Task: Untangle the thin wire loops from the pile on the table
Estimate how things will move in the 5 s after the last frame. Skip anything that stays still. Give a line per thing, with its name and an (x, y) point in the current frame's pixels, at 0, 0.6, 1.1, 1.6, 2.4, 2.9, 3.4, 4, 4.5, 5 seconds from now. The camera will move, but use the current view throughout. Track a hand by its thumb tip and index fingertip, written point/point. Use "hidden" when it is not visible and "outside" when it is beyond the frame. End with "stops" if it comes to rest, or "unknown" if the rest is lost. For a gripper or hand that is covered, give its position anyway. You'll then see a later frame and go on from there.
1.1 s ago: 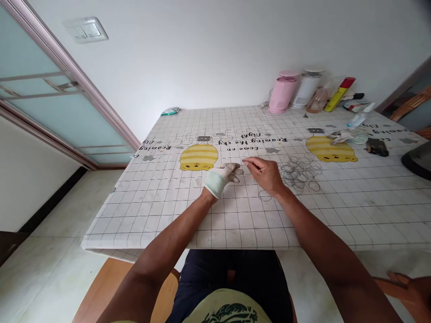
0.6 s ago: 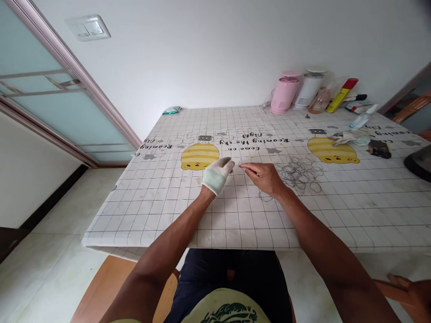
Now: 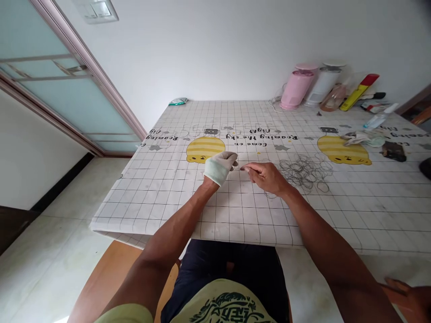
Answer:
thin wire loop: (238, 168) (239, 166) (243, 166) (244, 165) (251, 163) (244, 163) (243, 167) (241, 173) (242, 168) (247, 161)
left hand: (236, 156)/(240, 159) (230, 154)/(234, 156) (236, 156)/(240, 160) (240, 157)/(243, 163) (244, 163)/(246, 164) (244, 167)/(246, 169) (242, 164)/(244, 164) (239, 169)/(241, 173) (240, 160)/(241, 163) (243, 161)/(243, 165)
right hand: (246, 171)/(241, 173) (247, 168)/(246, 175) (247, 167)/(253, 176) (246, 166)/(257, 176) (254, 159)/(259, 172) (248, 166)/(242, 165) unknown

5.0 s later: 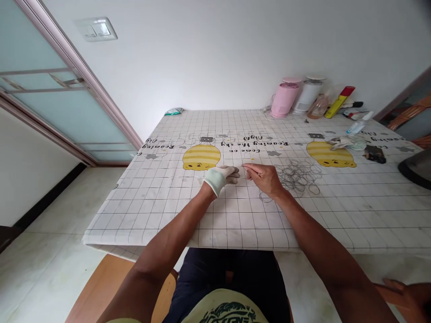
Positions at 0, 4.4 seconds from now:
right hand: (247, 169)/(240, 169) (261, 169)/(262, 169)

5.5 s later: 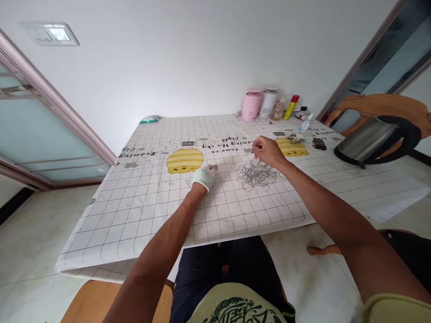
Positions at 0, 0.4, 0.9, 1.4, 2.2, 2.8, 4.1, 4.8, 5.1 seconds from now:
thin wire loop: (251, 153) (232, 157) (218, 159) (218, 159) (223, 160) (217, 164) (223, 163) (223, 158) (224, 162)
left hand: (215, 165)/(217, 172) (224, 166)/(226, 166) (211, 156)/(210, 161) (209, 154)/(205, 162) (211, 159)/(213, 153) (214, 162)/(217, 165) (223, 160)/(219, 176) unknown
right hand: (254, 150)/(253, 149) (237, 154)/(235, 153) (221, 158)/(226, 167) (225, 157)/(227, 169) (226, 159)/(233, 167) (222, 163)/(222, 163) (227, 163)/(225, 168) (232, 155)/(227, 155) (227, 159)/(224, 162)

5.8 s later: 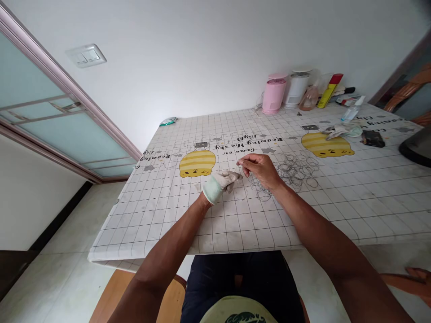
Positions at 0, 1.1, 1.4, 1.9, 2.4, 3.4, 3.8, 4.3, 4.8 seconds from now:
left hand: (238, 175)/(240, 178) (236, 174)/(239, 183) (239, 176)/(241, 183) (235, 173)/(239, 178) (227, 167)/(230, 172) (231, 173)/(234, 178) (231, 175)/(236, 179) (229, 170)/(233, 174) (231, 174)/(236, 178)
right hand: (240, 161)/(238, 165) (237, 173)/(235, 176) (238, 173)/(235, 177) (250, 155)/(245, 157) (233, 173)/(233, 178) (237, 173)/(231, 174) (237, 171)/(232, 173) (238, 169)/(236, 163) (242, 166)/(236, 168)

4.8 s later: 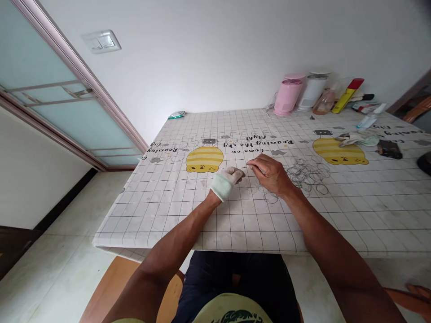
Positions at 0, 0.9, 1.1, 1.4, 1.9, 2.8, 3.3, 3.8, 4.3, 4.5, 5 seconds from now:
left hand: (240, 172)/(245, 177) (244, 169)/(245, 173) (245, 170)/(246, 173) (238, 163)/(239, 165) (237, 170)/(238, 173) (234, 165)/(238, 169) (232, 164)/(235, 170) (243, 171)/(246, 172) (237, 169)/(239, 168) (240, 171)/(243, 171) (240, 172)/(242, 172)
right hand: (252, 166)/(246, 167) (251, 165)/(247, 167) (252, 165)/(247, 165) (248, 170)/(250, 167) (244, 174)/(252, 179) (244, 170)/(254, 181) (244, 169)/(243, 172) (246, 165)/(245, 169) (250, 164)/(249, 167) (249, 164)/(248, 165) (250, 166)/(245, 168)

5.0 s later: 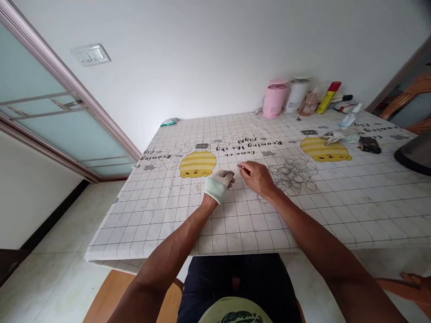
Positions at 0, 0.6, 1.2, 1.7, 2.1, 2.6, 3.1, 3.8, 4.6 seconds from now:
thin wire loop: (236, 168) (230, 166) (239, 165) (240, 170) (240, 167) (235, 168) (232, 171) (229, 174) (232, 164)
left hand: (232, 175)/(235, 175) (222, 169)/(223, 167) (233, 168)/(233, 168) (243, 178)/(244, 178) (238, 173)/(240, 173) (233, 170)/(235, 171) (227, 166)/(228, 166) (226, 167)/(227, 167) unknown
right hand: (241, 168)/(236, 170) (240, 168)/(234, 169) (244, 165)/(238, 164) (243, 165)/(237, 166) (245, 163)/(240, 161) (239, 168)/(236, 168) (236, 171)/(235, 175) (232, 176)/(232, 180) (232, 158)/(234, 163)

